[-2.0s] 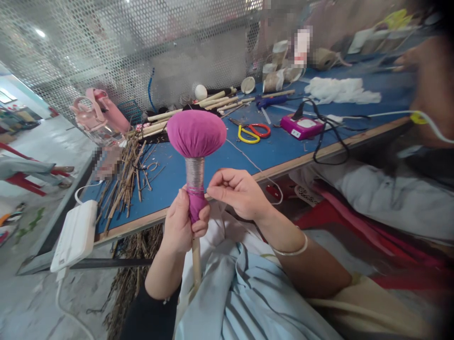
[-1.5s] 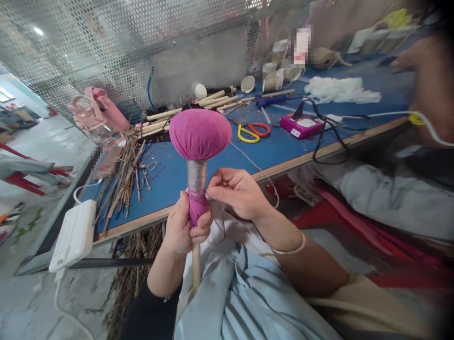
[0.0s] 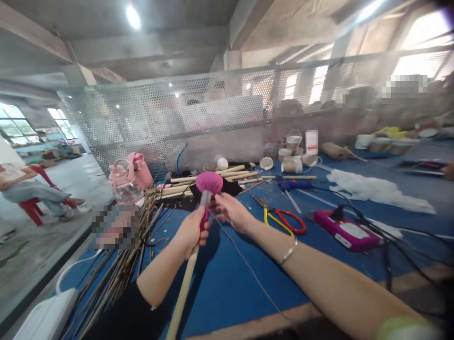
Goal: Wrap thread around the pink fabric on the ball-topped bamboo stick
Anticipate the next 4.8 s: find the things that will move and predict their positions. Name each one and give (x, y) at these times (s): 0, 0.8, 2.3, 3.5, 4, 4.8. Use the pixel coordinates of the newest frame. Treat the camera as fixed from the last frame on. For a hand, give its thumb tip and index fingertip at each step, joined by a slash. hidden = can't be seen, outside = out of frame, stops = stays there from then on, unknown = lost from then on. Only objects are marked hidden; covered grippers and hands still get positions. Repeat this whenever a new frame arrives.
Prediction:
bamboo stick with pink fabric ball top: (205, 206) (208, 214) (216, 215) (205, 211) (213, 210) (207, 211)
thin grey thread: (226, 234) (236, 241) (240, 234) (233, 233) (234, 238) (236, 234)
left hand: (208, 202)/(208, 214) (212, 218)/(211, 229) (207, 215)/(220, 240) (209, 219)/(208, 222) (206, 211)/(217, 230) (212, 223)/(208, 221)
right hand: (214, 194)/(213, 197) (211, 206)/(208, 216) (213, 214)/(216, 220) (215, 212)/(213, 216) stops

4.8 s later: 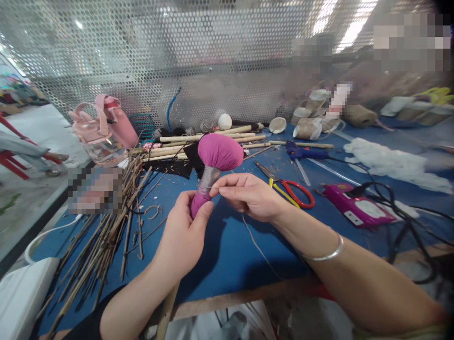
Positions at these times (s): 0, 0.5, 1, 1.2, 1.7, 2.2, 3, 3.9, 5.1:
bamboo stick with pink fabric ball top: (206, 186) (216, 191) (210, 188) (201, 183) (211, 190) (207, 186) (209, 188) (205, 184) (205, 191)
left hand: (213, 203)/(206, 198) (210, 197)/(214, 215) (205, 191)/(213, 207) (189, 187)/(212, 200) (200, 195)/(215, 215) (205, 192)/(207, 208) (204, 190)/(213, 208) (210, 195)/(204, 197) (202, 194)/(204, 205)
right hand: (219, 190)/(213, 195) (223, 198)/(210, 189) (216, 190)/(217, 194) (225, 188)/(228, 193) (221, 194)/(211, 185) (212, 192)/(213, 191) (216, 189)/(222, 190) (216, 189)/(217, 190) (215, 197)/(214, 195)

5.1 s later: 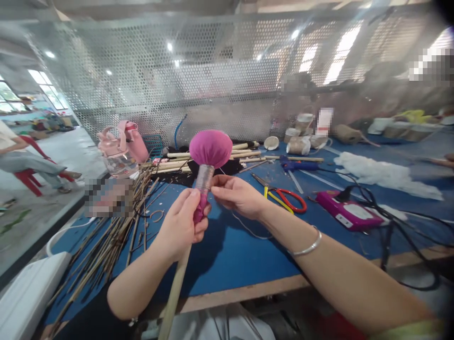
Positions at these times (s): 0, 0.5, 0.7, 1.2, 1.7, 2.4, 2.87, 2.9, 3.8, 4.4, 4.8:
bamboo stick with pink fabric ball top: (203, 187) (203, 190) (206, 198) (206, 184) (211, 187) (204, 186) (210, 193) (210, 195) (203, 189) (207, 190) (203, 189)
thin grey thread: (236, 217) (238, 222) (239, 229) (238, 225) (241, 227) (242, 220) (239, 225) (239, 226) (236, 216) (233, 221) (215, 198)
left hand: (200, 189)/(203, 200) (197, 192)/(202, 221) (210, 216)/(210, 219) (206, 189)/(201, 195) (206, 192)/(210, 214) (201, 187)/(206, 201) (205, 196)/(216, 212) (207, 198)/(217, 214) (199, 192)/(204, 205) (212, 200)/(204, 195) (207, 195)/(202, 198)
right hand: (211, 190)/(211, 192) (211, 193)/(212, 190) (213, 202)/(205, 200) (211, 185)/(212, 187) (216, 191)/(213, 192) (220, 188)/(226, 193) (218, 196)/(209, 191) (219, 197)/(207, 191) (211, 192)/(219, 195) (208, 194)/(207, 192) (215, 195)/(219, 199)

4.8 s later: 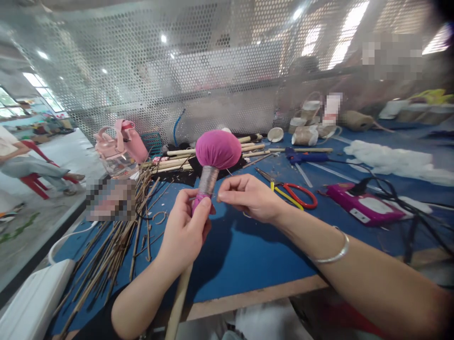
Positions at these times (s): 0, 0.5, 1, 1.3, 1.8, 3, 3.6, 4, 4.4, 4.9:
thin grey thread: (220, 199) (219, 195) (219, 194) (217, 194) (216, 191) (220, 187) (218, 192) (216, 188) (218, 187) (220, 190)
left hand: (211, 196)/(205, 199) (205, 193)/(208, 209) (225, 204)/(208, 192) (220, 205)/(209, 194) (214, 193)/(204, 193) (200, 189)/(208, 192) (212, 194)/(212, 195) (199, 187)/(200, 196) (201, 190)/(210, 206) (207, 194)/(219, 207)
right hand: (219, 196)/(224, 199) (217, 190)/(227, 196) (210, 193)/(215, 192) (209, 194)/(211, 193) (215, 189)/(224, 194) (218, 186)/(226, 193) (209, 192)/(214, 199) (213, 186)/(221, 193) (215, 187)/(225, 191) (212, 189)/(214, 193)

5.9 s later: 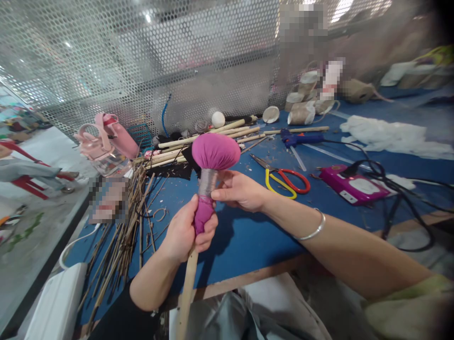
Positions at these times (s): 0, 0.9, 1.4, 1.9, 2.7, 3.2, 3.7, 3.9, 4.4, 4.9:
bamboo stick with pink fabric ball top: (206, 191) (173, 249) (144, 301) (142, 317) (172, 264) (161, 261) (177, 227) (190, 184) (188, 185) (196, 191)
thin grey thread: (214, 195) (205, 143) (303, 53) (363, 273) (305, 212) (241, 247) (255, 298) (241, 204) (237, 221) (240, 221)
right hand: (210, 195)/(209, 191) (202, 66)/(207, 84) unknown

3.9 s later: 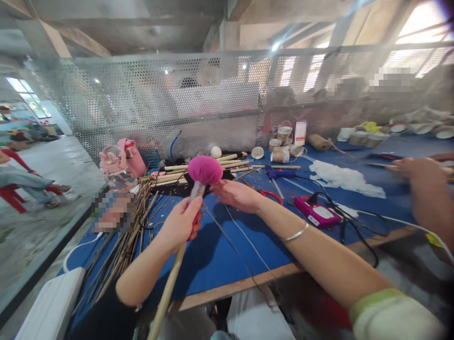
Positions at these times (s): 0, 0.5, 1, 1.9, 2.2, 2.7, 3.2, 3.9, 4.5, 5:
bamboo stick with pink fabric ball top: (196, 196) (193, 198) (198, 205) (200, 199) (201, 199) (207, 203) (197, 198) (202, 201) (197, 196) (208, 200)
thin grey thread: (232, 219) (227, 227) (230, 229) (228, 232) (225, 230) (227, 232) (229, 228) (227, 228) (228, 222) (230, 226)
left hand: (203, 197)/(200, 207) (189, 190)/(200, 201) (186, 198)/(195, 222) (209, 208)/(203, 215) (209, 206)/(204, 217) (208, 207)/(208, 218) (194, 200)/(197, 212) (206, 207)/(205, 218) (195, 198)/(203, 206) (202, 202)/(211, 218)
right hand: (221, 184)/(215, 188) (202, 193)/(216, 208) (201, 202)/(220, 208) (204, 197)/(215, 209) (205, 198)/(216, 209) (201, 202)/(208, 207) (205, 201)/(211, 207) (202, 202)/(205, 203) (207, 198)/(214, 203) (207, 201)/(209, 204)

